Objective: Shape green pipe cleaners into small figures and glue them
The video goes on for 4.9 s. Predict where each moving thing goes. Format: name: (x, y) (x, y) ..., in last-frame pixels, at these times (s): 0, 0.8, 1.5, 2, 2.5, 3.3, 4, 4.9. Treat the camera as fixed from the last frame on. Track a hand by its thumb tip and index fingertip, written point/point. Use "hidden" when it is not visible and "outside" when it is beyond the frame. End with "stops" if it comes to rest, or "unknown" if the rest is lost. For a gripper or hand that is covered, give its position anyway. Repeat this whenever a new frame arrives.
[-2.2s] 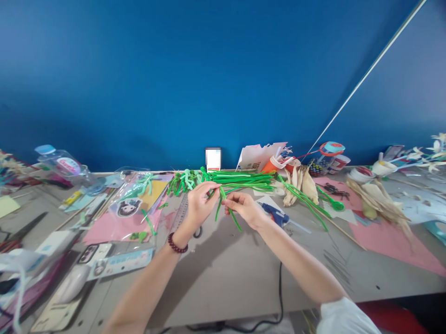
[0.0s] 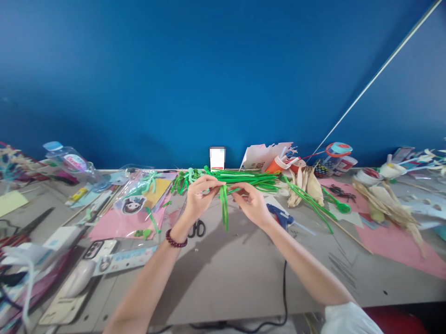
folded green pipe cleaner figure: (224, 199) (234, 193) (236, 193) (234, 189) (233, 185) (229, 187) (233, 203) (226, 198)
left hand: (220, 186)/(226, 185) (228, 191)/(228, 193) (232, 192)/(231, 194) (231, 192)/(230, 195) (233, 193)/(237, 190) (224, 187)/(222, 191) (237, 197)/(235, 200) (230, 193)/(229, 194)
right hand: (234, 195)/(231, 190) (243, 191)/(236, 190) (245, 190)/(236, 187) (245, 191)/(236, 188) (239, 192)/(234, 192) (240, 190)/(237, 192) (241, 191)/(235, 189) (242, 193)/(236, 190)

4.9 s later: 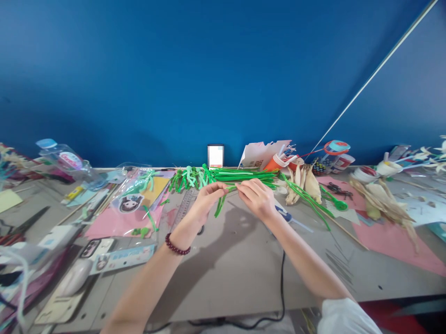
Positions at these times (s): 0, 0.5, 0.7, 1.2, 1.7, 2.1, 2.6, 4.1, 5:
folded green pipe cleaner figure: (224, 196) (230, 195) (232, 195) (234, 196) (231, 199) (232, 192) (237, 197) (239, 204) (250, 194)
left hand: (228, 191)/(227, 192) (233, 193)/(230, 193) (234, 194)/(231, 194) (232, 193)/(231, 190) (229, 189)/(227, 190) (232, 190)/(230, 191) (237, 195)/(231, 188) (238, 196)/(236, 202) (244, 203)/(243, 211)
right hand: (240, 191)/(234, 188) (241, 188)/(236, 189) (241, 189)/(235, 188) (237, 192)/(232, 193) (241, 188)/(234, 183) (234, 192)/(231, 186) (237, 189)/(235, 187) (246, 186)/(235, 185) (257, 177)/(249, 173)

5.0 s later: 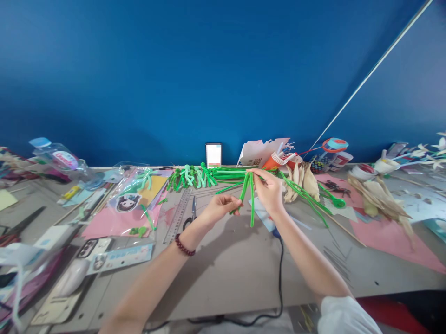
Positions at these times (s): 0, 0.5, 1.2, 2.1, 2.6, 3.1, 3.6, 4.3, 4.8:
folded green pipe cleaner figure: (247, 192) (229, 203) (226, 208) (226, 211) (227, 209) (226, 207) (230, 190) (231, 190) (224, 192)
left hand: (242, 201)/(241, 209) (239, 198)/(238, 190) (237, 202)/(242, 205) (233, 197)/(238, 209) (236, 198)/(234, 209) (234, 195)/(231, 207) (234, 190)/(230, 202) (233, 194)/(235, 198) (230, 192)/(230, 191)
right hand: (255, 175)/(247, 171) (234, 190)/(225, 187) (237, 192)/(230, 189) (236, 195)/(229, 196) (238, 188)/(232, 197) (237, 190)/(234, 198) (235, 187)/(229, 183) (234, 188)/(229, 185) (234, 191)/(229, 184)

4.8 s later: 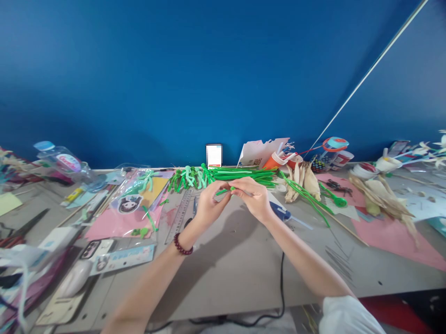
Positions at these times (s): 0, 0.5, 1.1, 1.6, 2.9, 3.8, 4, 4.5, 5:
folded green pipe cleaner figure: (224, 192) (226, 193) (223, 194) (223, 193) (231, 198) (230, 195) (228, 194) (217, 199) (217, 200)
left hand: (230, 192)/(230, 191) (228, 192)/(228, 196) (231, 193)/(227, 195) (232, 193)/(229, 194) (233, 191)/(233, 203) (233, 191)/(231, 200) (228, 192)/(228, 200) (217, 189)/(220, 197) (217, 189)/(219, 196)
right hand: (234, 191)/(229, 184) (233, 194)/(228, 187) (233, 192)/(230, 184) (234, 191)/(230, 188) (242, 178)/(235, 180) (235, 185)/(230, 186) (239, 179)/(235, 181) (237, 180)/(234, 181) (232, 179)/(230, 180)

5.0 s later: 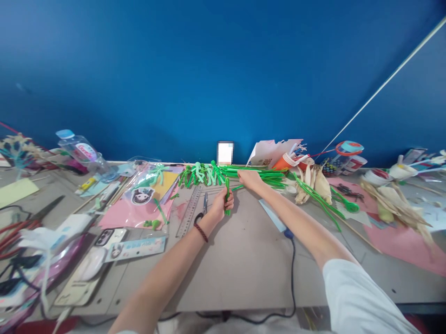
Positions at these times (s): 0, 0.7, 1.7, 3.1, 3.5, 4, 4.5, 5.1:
folded green pipe cleaner figure: (228, 197) (229, 197) (228, 196) (229, 207) stops
long green pipe cleaner: hidden (263, 149) (270, 183) (269, 210) stops
left hand: (228, 186)/(230, 193) (230, 187)/(233, 195) (229, 185)/(231, 192) (234, 199)/(232, 204) (230, 196)/(231, 207) (227, 196)/(229, 203) (228, 195)/(229, 202) (231, 197)/(229, 206)
right hand: (242, 178)/(239, 178) (263, 135)/(264, 133) (246, 179)/(247, 175) (238, 198)/(236, 199) (238, 199)/(236, 201) (235, 198)/(235, 201) (233, 197)/(231, 195) (232, 197)/(229, 196)

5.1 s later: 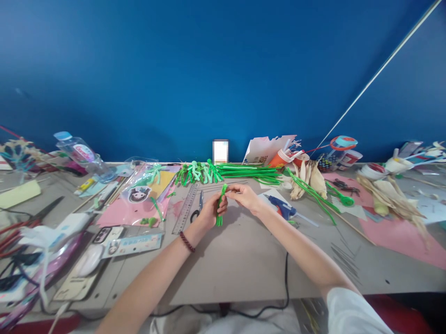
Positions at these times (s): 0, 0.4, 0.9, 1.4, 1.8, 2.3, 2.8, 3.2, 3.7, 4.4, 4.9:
folded green pipe cleaner figure: (222, 202) (222, 202) (222, 202) (222, 202) (223, 199) (223, 200) (223, 197) (225, 191) stops
left hand: (224, 193)/(223, 202) (224, 194)/(225, 202) (225, 193)/(226, 201) (226, 194)/(227, 199) (226, 195)/(225, 191) (226, 195)/(224, 192) stops

